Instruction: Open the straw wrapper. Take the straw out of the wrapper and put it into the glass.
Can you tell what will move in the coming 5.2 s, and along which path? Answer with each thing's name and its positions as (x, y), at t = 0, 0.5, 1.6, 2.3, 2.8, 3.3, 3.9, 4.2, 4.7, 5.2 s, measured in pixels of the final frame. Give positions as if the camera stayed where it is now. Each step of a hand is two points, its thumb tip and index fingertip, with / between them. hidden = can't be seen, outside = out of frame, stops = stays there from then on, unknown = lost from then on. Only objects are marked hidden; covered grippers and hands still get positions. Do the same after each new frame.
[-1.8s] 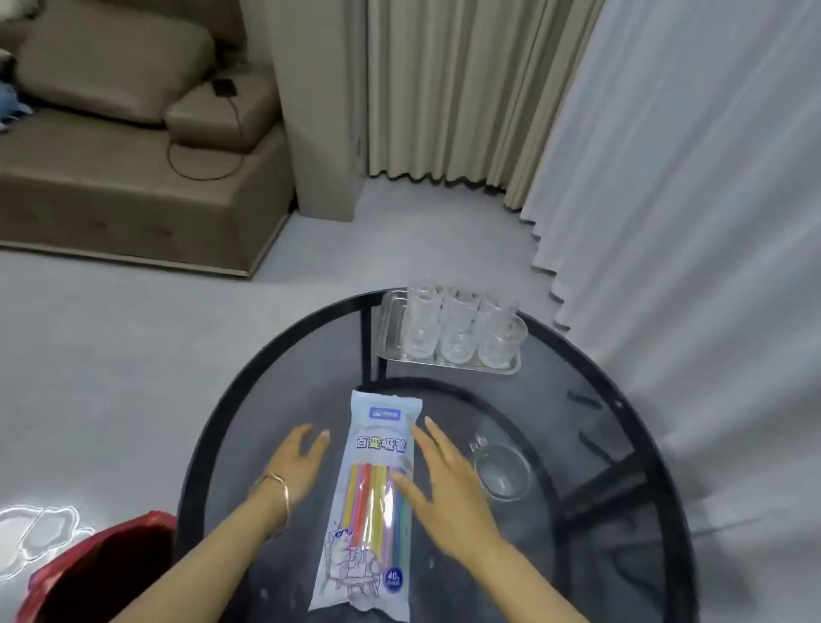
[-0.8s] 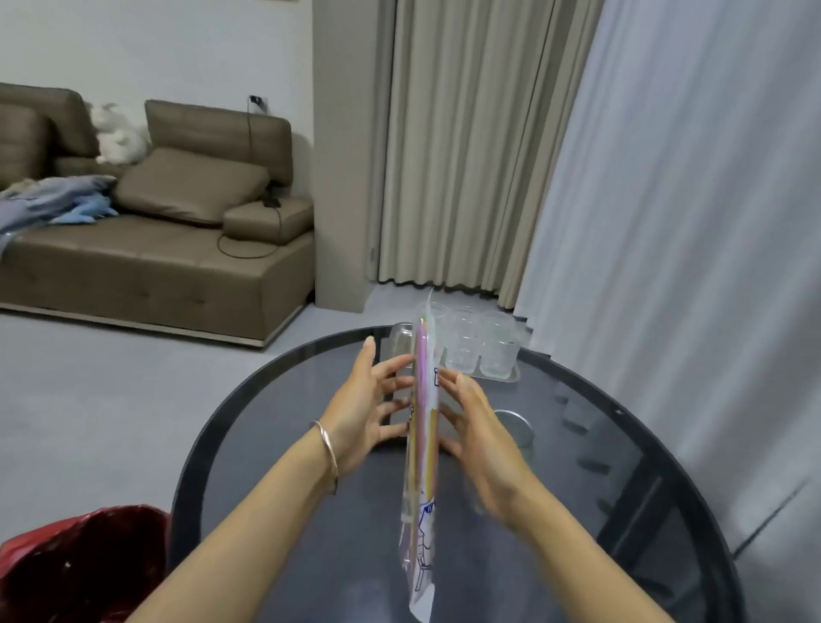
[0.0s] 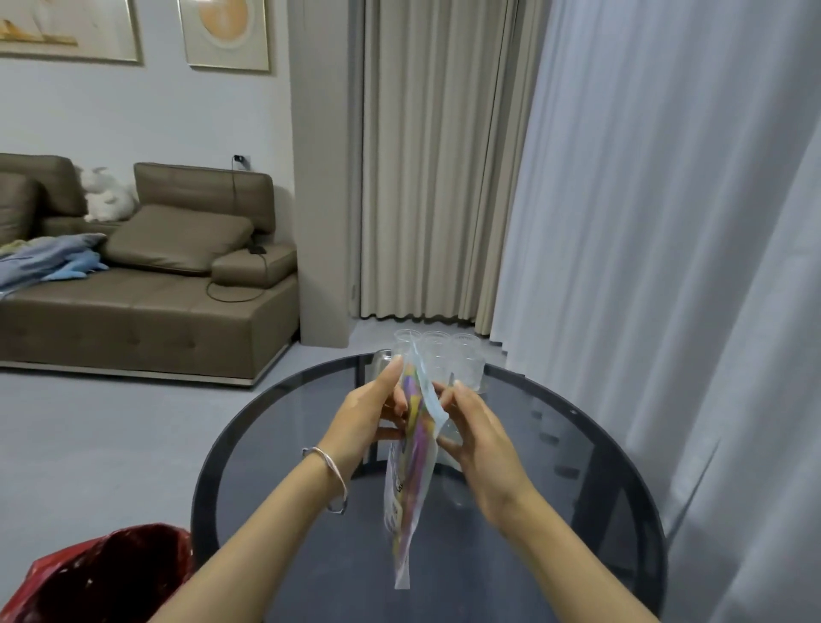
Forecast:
light blue plastic straw package: (412, 456) (394, 505) (358, 508) (352, 462) (404, 417) (380, 389) (356, 351) (336, 393) (329, 426) (319, 435)
bunch of yellow and red straws: hidden hidden hidden hidden hidden hidden hidden hidden (392, 409) (417, 405)
left hand: (402, 360)/(409, 409) (422, 393)/(408, 416) (387, 416)/(391, 449) (360, 406)/(370, 425) (395, 389)/(411, 431) (372, 351)/(432, 385) (453, 419)/(437, 395) (418, 397)/(405, 395) (380, 411)/(379, 413) (371, 411)/(370, 413)
right hand: (449, 385)/(420, 411) (430, 406)/(403, 395) (385, 435)/(364, 431) (361, 424)/(336, 420) (421, 376)/(418, 392) (433, 396)/(438, 400) (453, 415)/(421, 409) (454, 409)/(443, 396) (435, 411)/(436, 417) (463, 396)/(452, 416)

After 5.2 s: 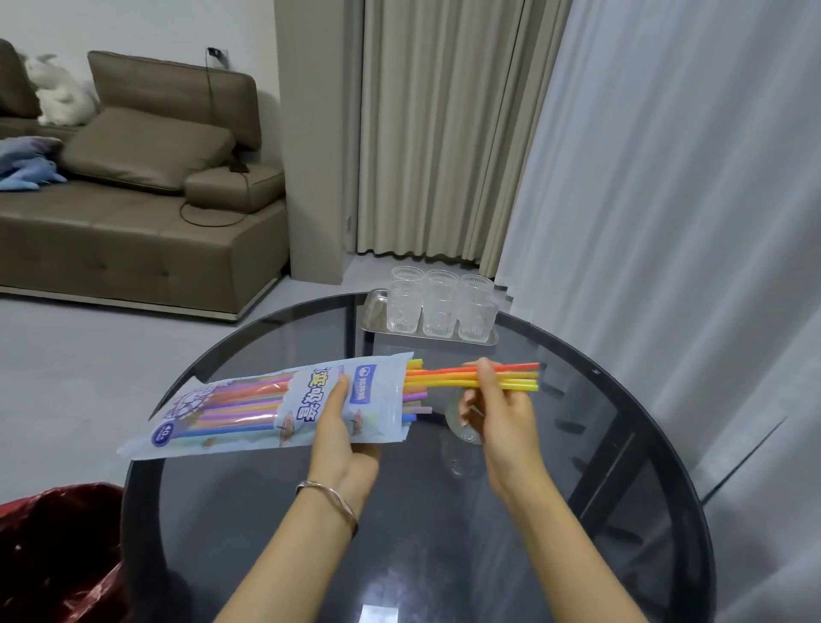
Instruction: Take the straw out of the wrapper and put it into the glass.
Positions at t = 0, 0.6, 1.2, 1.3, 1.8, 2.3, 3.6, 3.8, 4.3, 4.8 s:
light blue plastic straw package: (272, 409) (271, 398) (282, 369) (284, 371) (289, 373) (304, 364) (298, 387) (294, 381) (288, 371) (300, 370)
bunch of yellow and red straws: (417, 379) (554, 376) (598, 311) (562, 321) (509, 361) (519, 352) stops
bunch of yellow, orange and pink straws: hidden hidden hidden hidden hidden (403, 345) (508, 378) (549, 372) (548, 339) (520, 361)
left hand: (353, 372)/(352, 372) (356, 357)/(352, 357) (366, 346)/(357, 349) (367, 348)/(359, 351) (367, 351)/(360, 354) (387, 347)/(380, 344) (382, 363)/(376, 364) (380, 355)/(375, 355) (371, 354)/(365, 352) (381, 353)/(375, 351)
right hand: (480, 359)/(464, 386) (525, 348)/(512, 350) (564, 301)/(556, 332) (528, 316)/(532, 346) (487, 355)/(479, 368) (543, 335)/(539, 346) (516, 352)/(500, 368) (526, 347)/(514, 365) (525, 333)/(529, 361) (529, 345)/(551, 353)

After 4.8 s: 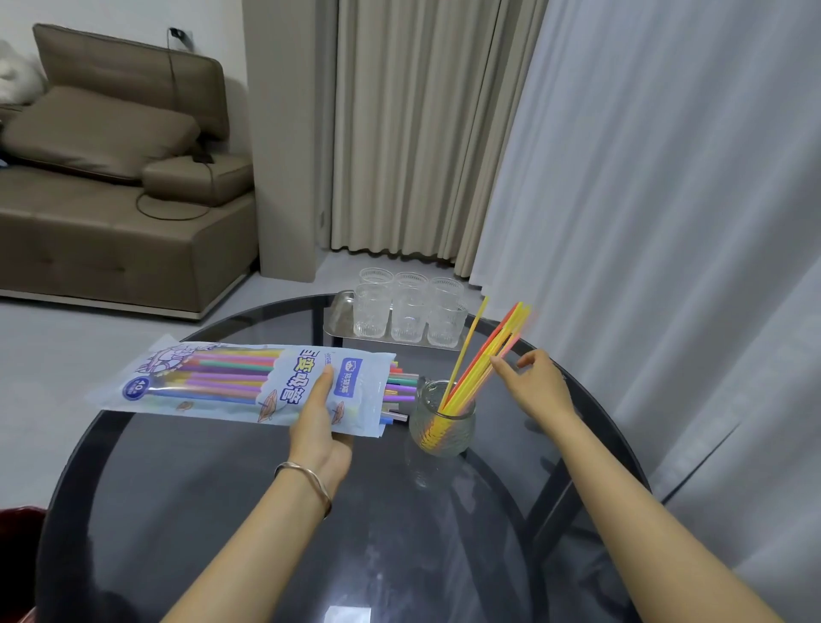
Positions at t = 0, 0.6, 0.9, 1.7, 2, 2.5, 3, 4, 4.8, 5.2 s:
light blue plastic straw package: (248, 385) (260, 391) (226, 393) (248, 403) (235, 399) (247, 399) (251, 396) (232, 411) (260, 408) (245, 388)
bunch of purple, teal and red straws: hidden (423, 402) (392, 387) (498, 402) (569, 373) (490, 355) (472, 357) stops
bunch of green, orange, lilac and yellow straws: hidden hidden hidden hidden hidden hidden hidden (396, 406) (450, 407) (528, 358)
left hand: (338, 366)/(331, 364) (354, 372)/(353, 367) (319, 362)/(318, 362) (338, 377)/(335, 373) (322, 378)/(318, 375) (327, 384)/(321, 382) (337, 381)/(332, 376) (324, 388)/(320, 384) (354, 388)/(348, 386) (338, 365)/(331, 365)
right hand: (493, 355)/(516, 362) (433, 374)/(435, 391) (476, 354)/(469, 370) (488, 357)/(475, 374) (551, 340)/(543, 354) (463, 341)/(472, 355) (505, 340)/(528, 337) (467, 371)/(459, 391) (424, 378)/(430, 386) (525, 326)/(514, 342)

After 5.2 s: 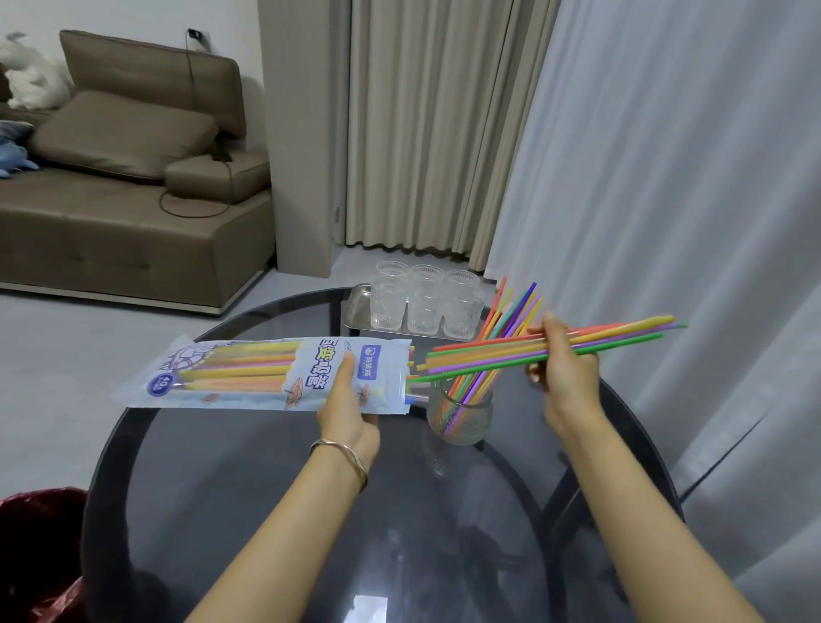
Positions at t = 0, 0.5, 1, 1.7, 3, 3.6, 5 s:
light blue plastic straw package: (269, 375) (279, 376) (291, 374) (297, 325) (285, 386) (285, 386) (289, 368)
bunch of green, orange, lilac and yellow straws: (546, 347) (557, 305) (495, 344) (501, 342) (501, 342) (501, 342) hidden
bunch of yellow, pink and lilac straws: hidden hidden hidden hidden (436, 382) (516, 380) (497, 350)
left hand: (358, 353)/(351, 354) (362, 359)/(353, 360) (373, 358)/(364, 356) (413, 365)/(401, 356) (365, 370)/(362, 362) (367, 369)/(363, 364) (364, 357)/(358, 351)
right hand: (544, 314)/(532, 331) (536, 280)/(528, 300) (478, 319)/(497, 334) (495, 361)/(451, 372) (487, 353)/(466, 367) (505, 346)/(497, 364) (489, 324)/(525, 310)

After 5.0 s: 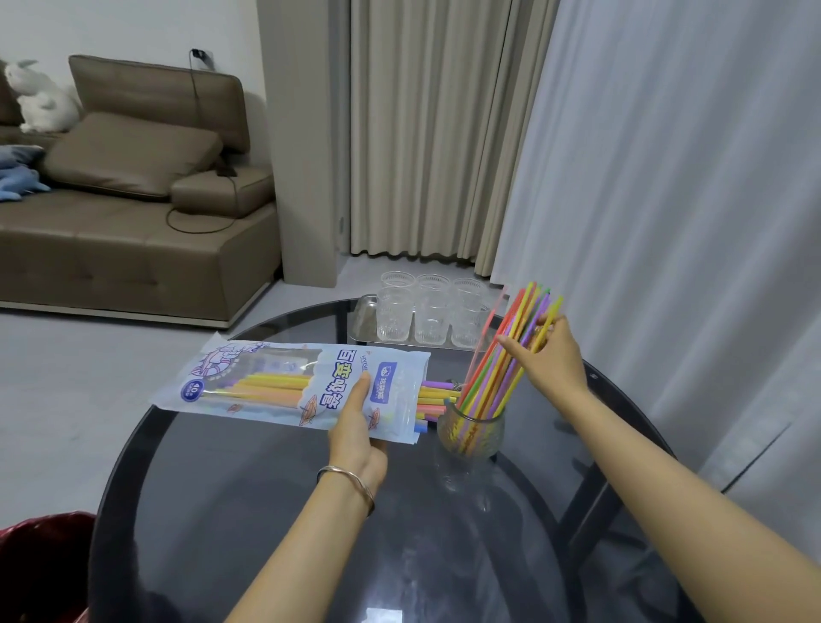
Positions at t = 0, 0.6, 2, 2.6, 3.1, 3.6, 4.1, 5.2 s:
light blue plastic straw package: (295, 387) (296, 394) (304, 409) (296, 409) (291, 398) (297, 396) (295, 396) (263, 326)
bunch of yellow, blue, orange and purple straws: hidden (444, 408) (552, 405) (583, 379) (548, 326) (499, 348) (500, 362) (500, 362)
left hand: (370, 373)/(365, 367) (378, 378)/(373, 369) (381, 392)/(375, 383) (376, 393)/(370, 387) (372, 385)/(361, 379) (372, 382)/(364, 376) (372, 382)/(363, 378) (390, 369)/(379, 368)
right hand: (498, 335)/(534, 320) (437, 385)/(440, 389) (493, 370)/(492, 383) (517, 354)/(512, 372) (501, 332)/(505, 350) (479, 329)/(494, 344) (500, 317)/(544, 310) (445, 404)/(429, 417)

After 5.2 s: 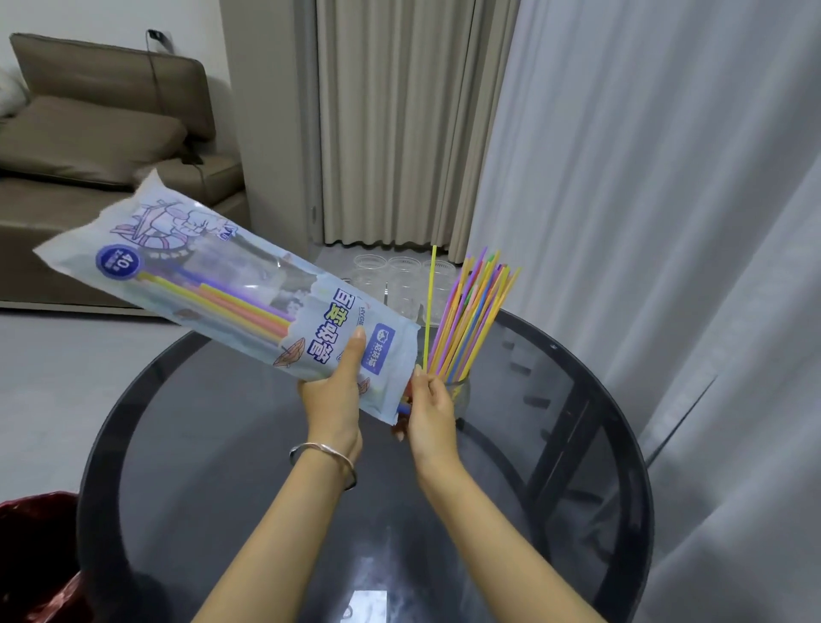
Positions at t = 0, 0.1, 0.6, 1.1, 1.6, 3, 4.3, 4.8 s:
light blue plastic straw package: (241, 295) (247, 314) (267, 384) (277, 380) (263, 376) (266, 368) (225, 381) (238, 379)
bunch of pink, yellow and purple straws: (301, 347) (305, 356) (406, 372) (433, 368) (465, 366) (455, 326) (453, 319) (453, 319)
bunch of blue, purple and yellow straws: hidden hidden hidden hidden hidden (309, 383) (366, 381) (414, 373)
left hand: (361, 333)/(352, 333) (356, 336)/(345, 334) (348, 361)/(345, 357) (353, 360)/(348, 360) (347, 358)/(338, 355) (341, 353)/(334, 351) (311, 362)/(306, 359) (322, 363)/(317, 360)
right hand: (414, 365)/(399, 378) (411, 364)/(401, 375) (473, 336)/(465, 355) (449, 342)/(426, 356) (463, 339)/(444, 356) (462, 279)/(496, 268) (447, 342)/(446, 360) (481, 331)/(455, 348)

